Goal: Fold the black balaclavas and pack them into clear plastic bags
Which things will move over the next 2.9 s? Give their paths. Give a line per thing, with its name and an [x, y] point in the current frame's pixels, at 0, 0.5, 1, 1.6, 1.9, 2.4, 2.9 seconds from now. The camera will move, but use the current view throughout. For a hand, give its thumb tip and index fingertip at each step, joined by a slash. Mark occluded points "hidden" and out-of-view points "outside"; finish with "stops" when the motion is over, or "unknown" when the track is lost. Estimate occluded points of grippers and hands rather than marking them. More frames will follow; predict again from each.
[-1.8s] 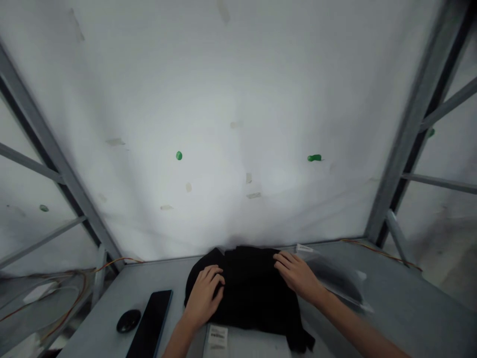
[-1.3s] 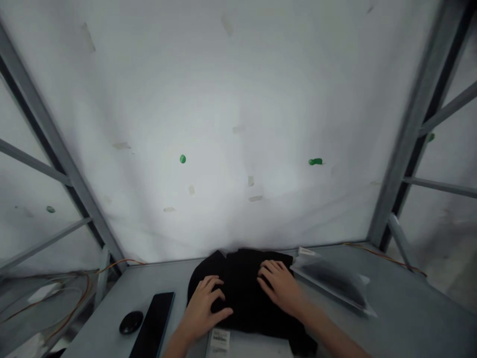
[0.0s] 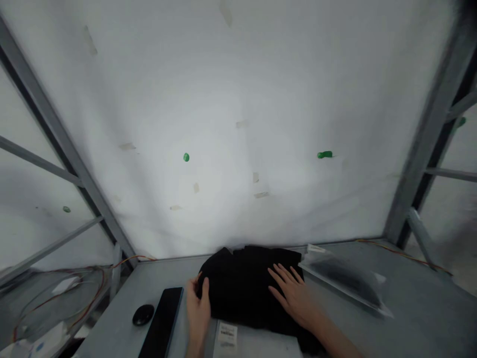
black balaclava: [250, 293] [273, 291] [267, 291] [270, 291] [264, 290] [278, 291] [295, 289]
left hand: [206, 277]/[205, 276] [279, 288]/[276, 269] [236, 285]/[227, 273] [255, 281]/[244, 260] [252, 286]/[228, 265] [255, 285]/[250, 259] [294, 293]/[289, 267]
right hand: [270, 288]/[267, 269] [278, 278]/[274, 265] [279, 282]/[276, 266] [278, 282]/[268, 263] [269, 298]/[262, 274] [294, 269]/[294, 251] [299, 267]/[296, 256]

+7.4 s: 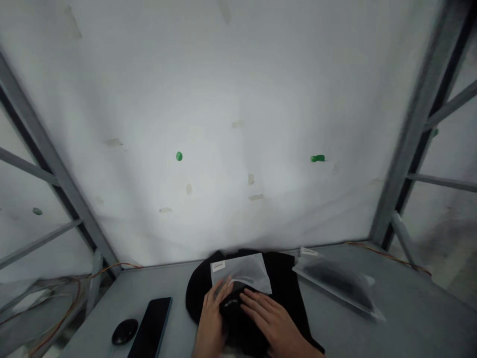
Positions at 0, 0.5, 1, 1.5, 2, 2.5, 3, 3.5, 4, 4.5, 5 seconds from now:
black balaclava: [242, 313] [241, 301] [241, 294] [237, 273] [234, 269] [241, 277] [237, 275] [233, 277] [238, 279] [289, 250] [343, 257]
clear plastic bag: [241, 275] [235, 273] [232, 269] [235, 261] [233, 263] [239, 270] [238, 272] [234, 274] [237, 278] [286, 247] [343, 257]
black balaclava: [279, 283] [279, 283] [279, 283] [279, 283] [279, 283] [279, 283] [279, 283] [279, 283] [279, 283] [279, 283] [241, 299]
left hand: [225, 306]/[234, 283] [223, 311]/[241, 283] [233, 300]/[232, 273] [224, 271]/[223, 252] [206, 278]/[226, 261] [223, 283]/[243, 263] [210, 295]/[219, 288] [213, 298]/[218, 297] [206, 297]/[212, 298] [213, 309]/[215, 292] [220, 307]/[227, 304]
right hand: [253, 329]/[238, 308] [244, 293]/[237, 284] [254, 302]/[249, 269] [245, 265]/[245, 251] [252, 265]/[241, 259] [259, 277]/[243, 265] [226, 298]/[223, 292] [225, 293]/[225, 296] [269, 280]/[264, 275] [308, 266]/[295, 247] [287, 317]/[279, 306]

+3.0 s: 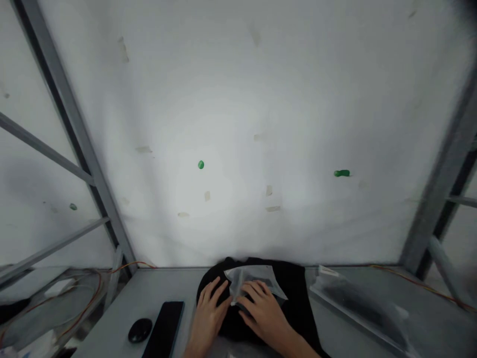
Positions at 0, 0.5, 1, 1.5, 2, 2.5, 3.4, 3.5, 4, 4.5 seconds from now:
black balaclava: [253, 286] [250, 287] [255, 290] [308, 265] [368, 279] stops
clear plastic bag: [254, 282] [251, 284] [253, 289] [305, 262] [368, 279] stops
black balaclava: [287, 303] [287, 303] [287, 303] [287, 303] [258, 302] [263, 304] [266, 309] [266, 310] [269, 299] [276, 299]
left hand: [224, 303]/[233, 297] [227, 306]/[232, 305] [219, 304]/[226, 306] [226, 317]/[228, 300] [234, 316]/[241, 315] [232, 319]/[235, 323] [229, 299]/[229, 307] [230, 301]/[228, 309] [253, 277]/[255, 266] [254, 275]/[257, 274]
right hand: [241, 308]/[237, 301] [240, 303]/[239, 306] [285, 295]/[280, 289] [329, 285]/[315, 263] [306, 338]/[296, 325] [325, 334]/[309, 327] [331, 315]/[323, 304] [327, 320]/[318, 308] [300, 282]/[288, 264] [311, 284]/[306, 280]

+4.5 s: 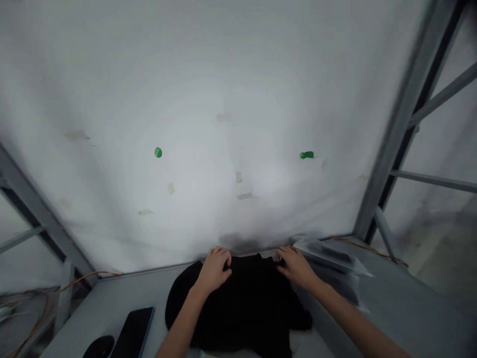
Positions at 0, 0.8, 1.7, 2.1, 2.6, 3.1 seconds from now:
black balaclava: [250, 288] [253, 317] [233, 314] [269, 304] [268, 298] [263, 303]
left hand: [228, 268]/[230, 267] [226, 304]/[229, 307] [181, 312]/[183, 289] [256, 292]/[253, 268] [228, 307]/[216, 290] [211, 290]/[209, 272]
right hand: [282, 267]/[277, 265] [285, 295]/[279, 292] [264, 294]/[263, 267] [275, 287]/[273, 265] [280, 283]/[277, 267] [284, 281]/[279, 268]

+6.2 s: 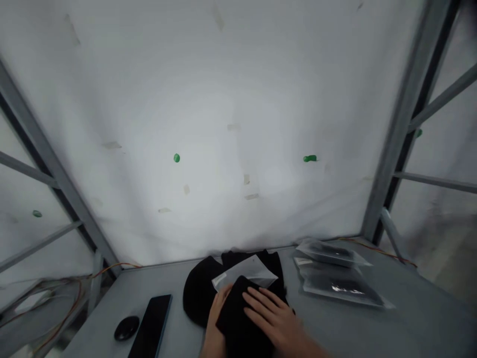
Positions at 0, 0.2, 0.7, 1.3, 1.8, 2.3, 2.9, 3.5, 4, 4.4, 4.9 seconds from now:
black balaclava: [242, 316] [246, 317] [237, 310] [233, 295] [231, 283] [225, 274] [230, 279] [236, 286] [231, 290] [235, 287] [229, 284]
clear plastic bag: [244, 272] [237, 273] [231, 275] [228, 273] [225, 273] [223, 267] [229, 275] [235, 283] [230, 287] [235, 285] [229, 283]
left hand: [232, 305]/[239, 289] [229, 317]/[241, 286] [221, 305]/[229, 281] [224, 302]/[227, 280] [220, 294]/[219, 269] [203, 285]/[209, 261] [203, 296]/[213, 268] [211, 306]/[220, 279] [201, 311]/[212, 296] [200, 309]/[212, 293] [191, 307]/[204, 295]
right hand: [264, 322]/[244, 312] [261, 319]/[241, 308] [253, 316]/[229, 295] [245, 310]/[230, 290] [247, 277]/[241, 263] [247, 266]/[235, 257] [255, 272]/[245, 271] [266, 287]/[259, 285] [241, 299]/[234, 287] [210, 310]/[208, 311] [263, 290]/[256, 291]

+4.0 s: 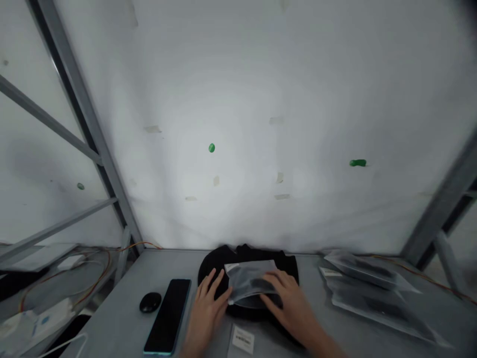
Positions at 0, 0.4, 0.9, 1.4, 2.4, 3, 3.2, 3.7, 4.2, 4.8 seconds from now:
black balaclava: [253, 284] [257, 282] [250, 278] [265, 267] [337, 275] stops
clear plastic bag: [253, 281] [257, 280] [250, 277] [263, 266] [337, 273] stops
black balaclava: [257, 313] [257, 313] [257, 313] [257, 313] [257, 313] [259, 289] [257, 289] [258, 279] [267, 280] [253, 286]
left hand: [221, 299]/[232, 287] [220, 297]/[233, 284] [211, 293]/[224, 284] [229, 307]/[233, 286] [221, 307]/[225, 299] [224, 304]/[220, 302] [222, 300]/[219, 308] [237, 262]/[240, 254] [238, 278]/[244, 279] [180, 309]/[195, 291]
right hand: [263, 295]/[256, 282] [230, 299]/[227, 300] [285, 291]/[277, 290] [287, 271]/[273, 262] [310, 324]/[303, 319] [305, 300]/[297, 289] [303, 301]/[294, 288] [285, 265]/[276, 253] [298, 284]/[292, 284] [276, 280]/[270, 265]

